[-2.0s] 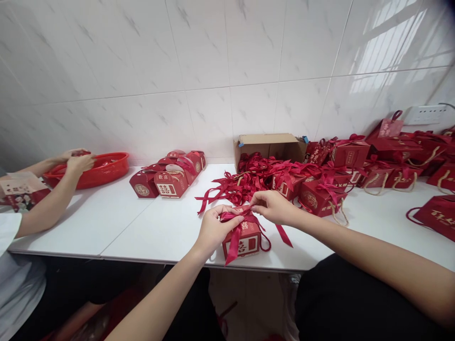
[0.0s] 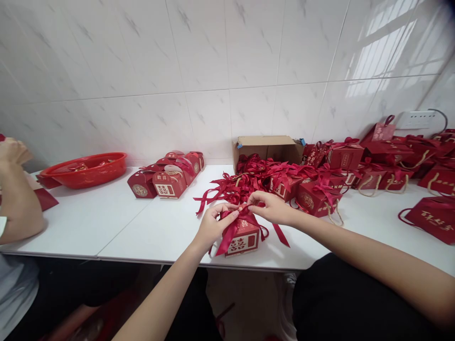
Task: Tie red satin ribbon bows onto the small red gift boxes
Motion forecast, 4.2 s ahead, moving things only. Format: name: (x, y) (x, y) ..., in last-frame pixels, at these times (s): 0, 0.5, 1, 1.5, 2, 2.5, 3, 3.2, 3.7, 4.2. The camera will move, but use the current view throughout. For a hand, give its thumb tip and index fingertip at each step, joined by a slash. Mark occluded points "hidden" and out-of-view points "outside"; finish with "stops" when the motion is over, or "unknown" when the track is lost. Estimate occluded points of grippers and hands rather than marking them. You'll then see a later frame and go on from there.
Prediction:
red gift box with red cord handles: (240, 234) (240, 234) (238, 236) (240, 236) (255, 228) (334, 210) (344, 211) stops
long red satin ribbon: hidden hidden hidden hidden hidden hidden hidden (287, 182) (272, 211) (230, 221)
red gift box with ribbon bow: (283, 187) (283, 187) (283, 187) (283, 187) (283, 187) (283, 187) (287, 180) (279, 173) (274, 173) (274, 173)
left hand: (238, 212)/(233, 218) (233, 212)/(226, 220) (242, 214)/(226, 223) (241, 216)/(229, 222) (222, 207)/(220, 203) (230, 229)/(225, 224) (232, 232)/(230, 229) (232, 232)/(228, 225) (234, 234)/(230, 217) (228, 228)/(228, 229)
right hand: (250, 208)/(249, 208) (245, 212)/(249, 215) (244, 213)/(249, 215) (248, 212)/(253, 213) (256, 236)/(246, 203) (332, 210)/(326, 184) (277, 193)/(269, 183) (282, 192)/(283, 188) (238, 218)/(239, 219) (238, 212)/(237, 218)

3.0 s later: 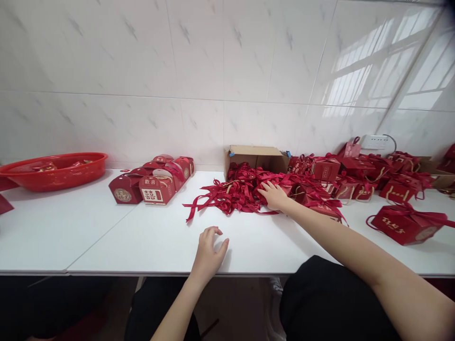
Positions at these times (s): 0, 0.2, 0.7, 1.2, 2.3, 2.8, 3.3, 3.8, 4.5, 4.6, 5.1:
red gift box with gold rope handles: (157, 189) (157, 189) (157, 189) (157, 189) (158, 189) (194, 229) (215, 232) (214, 232) (224, 234) (225, 231) (209, 230)
long red satin ribbon: hidden (276, 191) (263, 217) (224, 228) (228, 242) (242, 246) (248, 254) (249, 256) (252, 254) (256, 253) (252, 248)
knotted red satin ribbon: hidden hidden hidden hidden (227, 220) (232, 224) (233, 261) (231, 268) hidden hidden hidden
red gift box with ribbon bow: (277, 189) (269, 181) (264, 182) stops
left hand: (225, 239)/(222, 236) (224, 239)/(221, 232) (227, 241)/(223, 224) (221, 234)/(221, 235) (168, 184)/(149, 179) (182, 234)/(189, 207) (215, 218)/(219, 218) (190, 241)/(193, 226) (219, 243)/(219, 247) (223, 242)/(225, 239) (217, 233)/(216, 222)
right hand: (267, 201)/(259, 191) (272, 200)/(273, 196) (231, 225)/(231, 225) (232, 219)/(231, 224) (247, 192)/(244, 181) (239, 201)/(235, 195) (229, 207)/(226, 218) (235, 223)/(224, 219) (249, 195)/(248, 202) (253, 190)/(251, 195) (244, 194)/(242, 192)

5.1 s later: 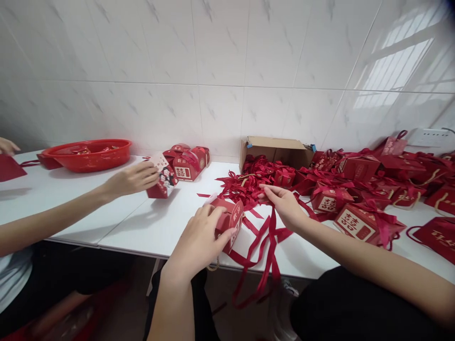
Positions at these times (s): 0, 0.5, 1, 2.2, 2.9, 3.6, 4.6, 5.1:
red gift box with gold rope handles: (226, 223) (225, 225) (223, 226) (226, 227) (227, 229) (226, 232) stops
long red satin ribbon: (270, 246) (266, 245) (266, 245) (267, 241) (259, 246) (278, 187) (226, 207) (223, 209)
left hand: (234, 227)/(233, 215) (233, 212)/(236, 207) (232, 212)/(235, 208) (234, 217)/(238, 210) (243, 217)/(244, 211) (214, 210)/(209, 205) (211, 211)/(208, 205) (216, 210)/(215, 202)
right hand: (264, 188)/(261, 185) (249, 206)/(249, 206) (252, 217)/(252, 217) (258, 212)/(257, 212) (252, 211)/(249, 206) (293, 164)/(286, 175) (235, 207)/(238, 217) (233, 208)/(232, 216)

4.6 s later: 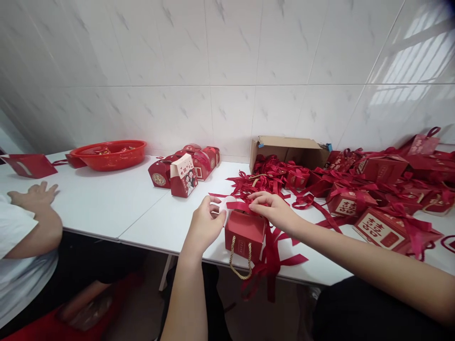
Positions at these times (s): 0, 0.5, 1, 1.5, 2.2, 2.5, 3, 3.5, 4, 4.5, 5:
red gift box with gold rope handles: (245, 232) (245, 233) (246, 230) (248, 235) (249, 232) (249, 232) (248, 231) (248, 230) (249, 231) (223, 222) (234, 222)
long red satin ribbon: (240, 207) (238, 208) (253, 206) (241, 210) (239, 207) (240, 207) (239, 204) (233, 201) (251, 208) (229, 204) (239, 203)
knotted red satin ribbon: (274, 264) (274, 264) (274, 264) (274, 264) (274, 264) (274, 264) (274, 264) (274, 264) (274, 264) (261, 265) (306, 226)
left hand: (225, 210)/(222, 204) (231, 209)/(229, 201) (204, 199)/(199, 199) (237, 214)/(235, 197) (233, 211)/(233, 198) (232, 211)/(232, 199) (235, 209)/(236, 198) (214, 199)/(210, 195) (242, 212)/(240, 204) (211, 202)/(210, 202) (222, 203)/(220, 198)
right hand: (250, 207)/(254, 216) (247, 207)/(247, 216) (255, 196)/(251, 197) (236, 219)/(237, 211) (243, 205)/(236, 205) (244, 206)/(238, 207) (241, 203)/(234, 205) (251, 195)/(246, 192) (287, 222)/(282, 221) (274, 251)/(273, 237) (278, 193)/(276, 190)

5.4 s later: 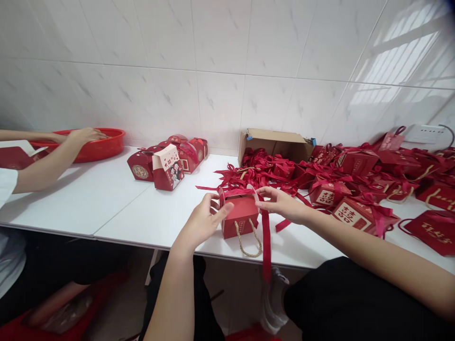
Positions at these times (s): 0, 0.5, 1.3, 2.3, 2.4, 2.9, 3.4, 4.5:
long red satin ribbon: (249, 193) (245, 196) (246, 198) (247, 200) (244, 201) (243, 201) (240, 199) (264, 183)
left hand: (230, 202)/(224, 201) (226, 195)/(222, 204) (234, 196)/(228, 203) (220, 196)/(211, 204) (219, 201)/(208, 204) (215, 203)/(208, 208) (220, 233)/(223, 221) unknown
right hand: (255, 205)/(254, 197) (259, 193)/(261, 199) (252, 191)/(262, 202) (259, 196)/(262, 192) (258, 201)/(262, 197) (254, 207)/(260, 205) (265, 241)/(254, 224) (282, 155)/(279, 154)

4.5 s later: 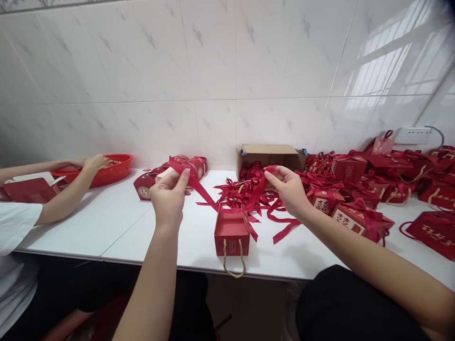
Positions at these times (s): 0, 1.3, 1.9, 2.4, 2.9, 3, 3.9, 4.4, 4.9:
red gift box with gold rope handles: (232, 233) (228, 235) (240, 236) (240, 237) (242, 240) (242, 242) (241, 241) (231, 240) (230, 241)
long red satin ribbon: (252, 197) (242, 177) (255, 176) (257, 176) (258, 178) (258, 183) (234, 189) (231, 226) (228, 227)
right hand: (264, 172)/(265, 170) (245, 151)/(243, 154) (256, 151)/(256, 155) (261, 150)/(260, 153) (261, 149)/(260, 154) (255, 154)/(255, 159) (251, 185)/(238, 185) (298, 225)/(305, 230) (239, 223)/(250, 225)

